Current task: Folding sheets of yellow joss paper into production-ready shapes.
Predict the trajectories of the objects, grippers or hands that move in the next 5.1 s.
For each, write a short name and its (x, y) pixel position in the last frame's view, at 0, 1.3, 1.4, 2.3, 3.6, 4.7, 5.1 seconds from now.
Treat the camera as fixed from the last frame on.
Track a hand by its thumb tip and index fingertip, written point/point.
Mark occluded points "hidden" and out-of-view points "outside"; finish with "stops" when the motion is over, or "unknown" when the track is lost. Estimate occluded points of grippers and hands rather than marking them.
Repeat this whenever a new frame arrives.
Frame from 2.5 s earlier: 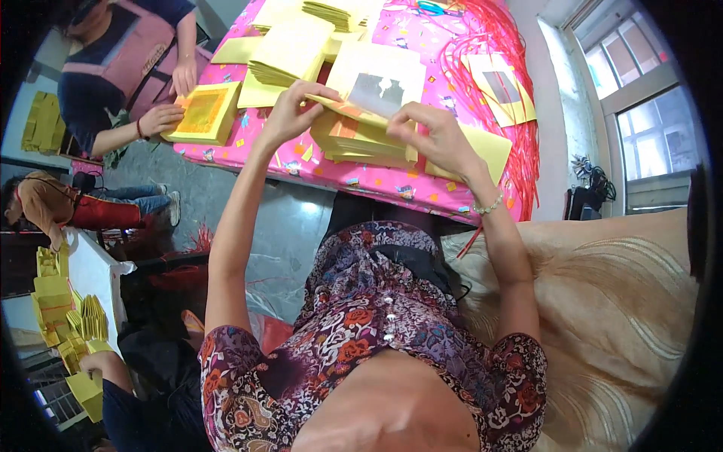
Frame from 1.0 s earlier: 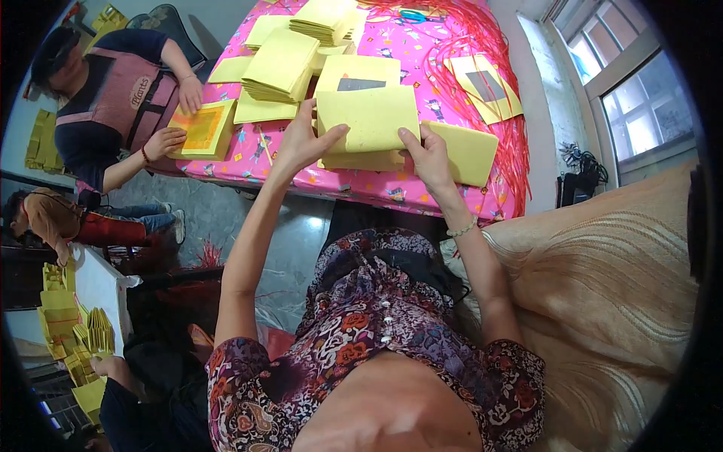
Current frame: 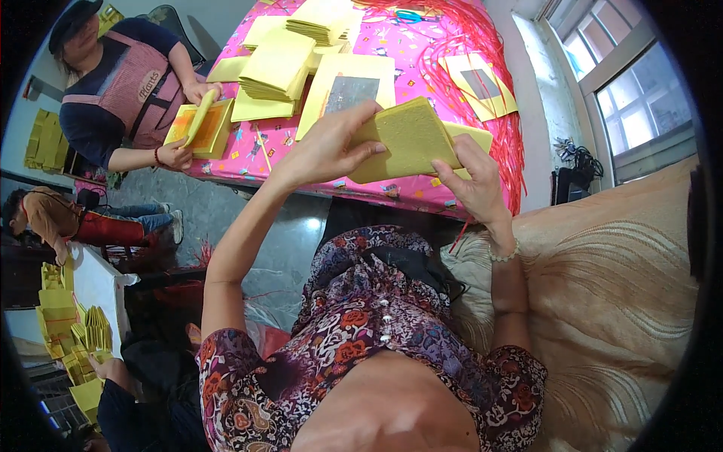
bundle of yellow joss paper sheets: (404, 141) (403, 148) (402, 150) (421, 154) (419, 142) (429, 133) (433, 146)
left hand: (384, 147)/(379, 123) (375, 156)/(374, 133) (376, 157)/(374, 134) (395, 161)/(392, 137) (411, 128)/(417, 122) (408, 125)/(402, 116) (409, 141)/(404, 125)
right hand: (436, 164)/(456, 161) (427, 172)/(457, 144) (426, 172)/(464, 136) (432, 165)/(443, 149) (439, 133)/(434, 124) (448, 137)/(446, 120) (445, 158)/(452, 135)

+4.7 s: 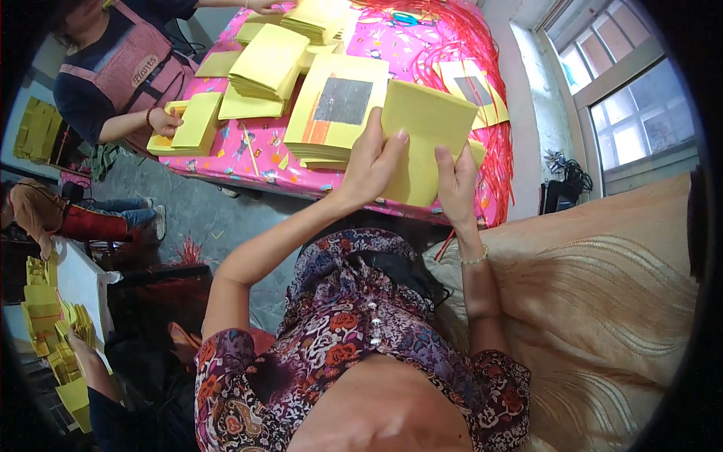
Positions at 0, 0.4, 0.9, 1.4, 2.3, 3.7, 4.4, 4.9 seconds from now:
bundle of yellow joss paper sheets: (423, 140) (426, 155) (427, 171) (424, 179) (409, 173) (420, 147) (432, 161) (426, 160)
left hand: (402, 132)/(396, 121) (403, 148)/(399, 132) (401, 165)/(396, 152) (401, 168)/(398, 154) (395, 152)/(395, 141) (416, 121)/(417, 121) (431, 154)/(431, 141) (422, 149)/(423, 137)
right hand: (441, 145)/(440, 128) (438, 167)/(445, 143) (465, 165)/(455, 149) (471, 155)/(457, 150) (437, 178)/(419, 180) (440, 189)/(423, 196) (469, 168)/(466, 163) (460, 164)/(462, 163)

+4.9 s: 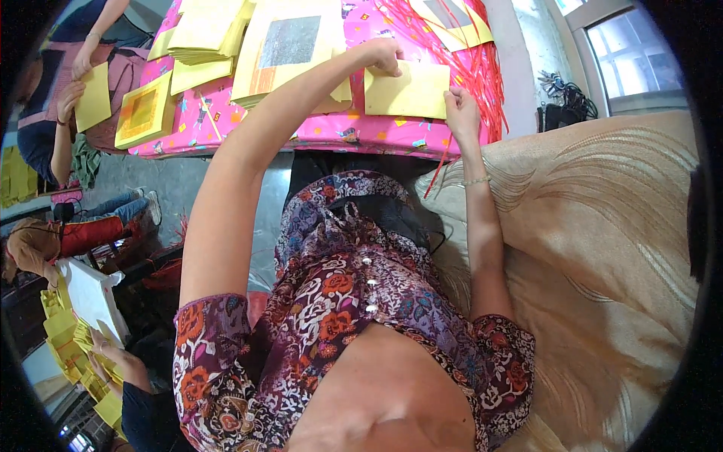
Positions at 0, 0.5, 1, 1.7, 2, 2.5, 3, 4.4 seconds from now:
bundle of yellow joss paper sheets: (407, 90) (407, 89) (408, 90) (406, 91) (407, 91) (407, 87) (408, 87) (424, 78)
left hand: (399, 79)/(399, 67) (399, 77)/(401, 66) (399, 75)/(395, 70) (394, 76)/(392, 67) (398, 74)/(395, 64) (401, 87)/(405, 73) (400, 97)/(406, 76) (281, 94)/(280, 74)
right hand: (446, 92)/(448, 91) (447, 91)/(451, 90) (448, 92)/(453, 90) (432, 90)/(446, 76) (398, 100)/(421, 75) (401, 105)/(419, 79) (403, 107)/(421, 82) (317, 92)/(322, 72)

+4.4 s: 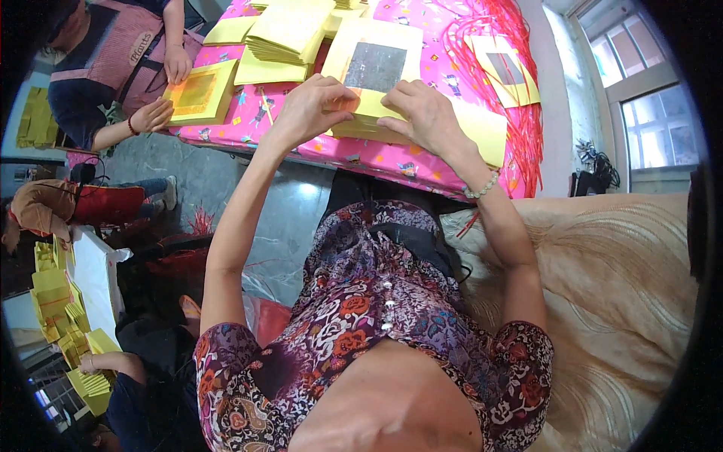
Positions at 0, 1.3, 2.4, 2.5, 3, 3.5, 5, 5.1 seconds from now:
bundle of yellow joss paper sheets: (373, 77) (372, 74) (376, 30) (375, 28) (380, 19) (398, 150) (416, 147) (417, 145)
left hand: (346, 114)/(350, 94) (338, 89)/(339, 75) (353, 37)/(342, 25) (354, 35)/(339, 24) (355, 31)/(342, 26) (312, 209)/(346, 136) (397, 148)/(399, 115) (398, 145)/(398, 113)
right hand: (384, 121)/(391, 103) (392, 90)/(402, 87) (402, 57)/(422, 68) (402, 54)/(420, 66) (416, 51)/(418, 51) (458, 186)/(463, 168) (446, 167)/(475, 121) (441, 167)/(468, 123)

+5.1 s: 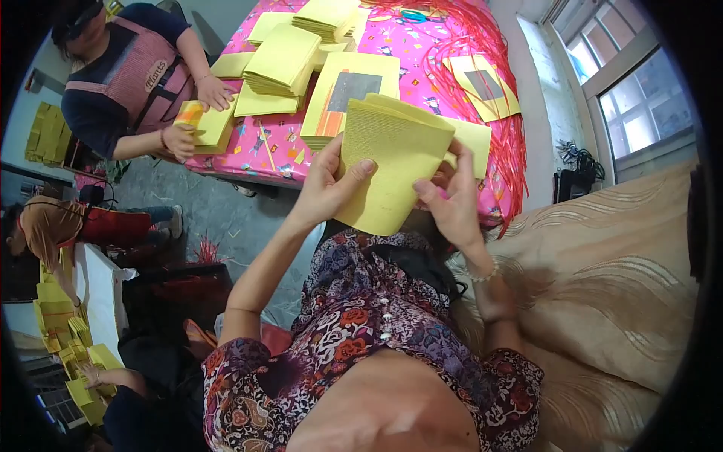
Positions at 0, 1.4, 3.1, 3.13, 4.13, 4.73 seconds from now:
bundle of yellow joss paper sheets: (393, 163) (421, 158) (422, 162) (418, 158) (418, 123) (420, 126)
left hand: (373, 163)/(374, 135) (410, 158)/(400, 138) (411, 154)/(406, 128) (410, 148)/(407, 122) (409, 108)/(413, 110) (410, 112)/(408, 94)
right hand: (415, 179)/(438, 137) (466, 137)/(486, 112) (455, 128)/(465, 113) (457, 126)/(469, 108) (430, 118)/(426, 109) (439, 118)/(431, 105)

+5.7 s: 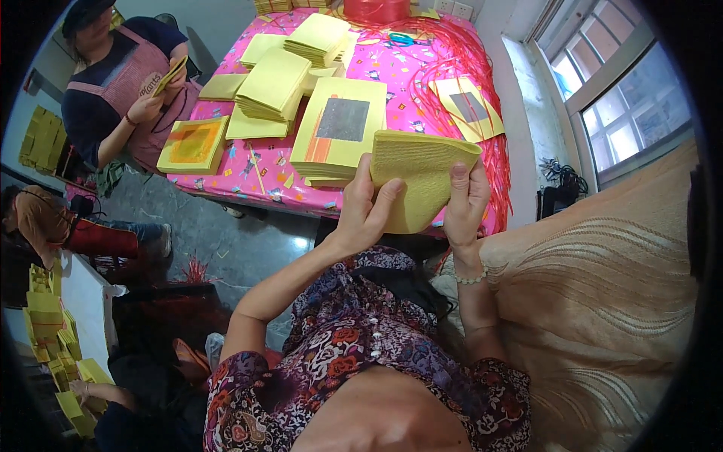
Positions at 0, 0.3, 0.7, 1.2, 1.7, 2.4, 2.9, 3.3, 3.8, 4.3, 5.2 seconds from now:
bundle of yellow joss paper sheets: (419, 181) (412, 187) (404, 190) (399, 188) (399, 170) (402, 150) (404, 146) (407, 141) (421, 169) (418, 205) (431, 167)
left hand: (397, 179)/(389, 166) (392, 179)/(387, 164) (390, 179)/(388, 162) (387, 171)/(386, 154) (389, 151)/(389, 134) (394, 133)/(397, 133) (394, 126)/(394, 129) (395, 123)/(396, 126) (414, 153)/(413, 141) (408, 202)/(413, 180) (413, 152)/(412, 137)
right hand: (461, 161)/(447, 151) (457, 159)/(446, 159) (458, 150)/(448, 165) (437, 159)/(425, 173) (429, 165)/(413, 173) (428, 161)/(414, 180) (434, 165)/(417, 181) (440, 171)/(426, 195) (450, 173)/(436, 175) (448, 200)/(442, 199) (461, 173)/(461, 177)

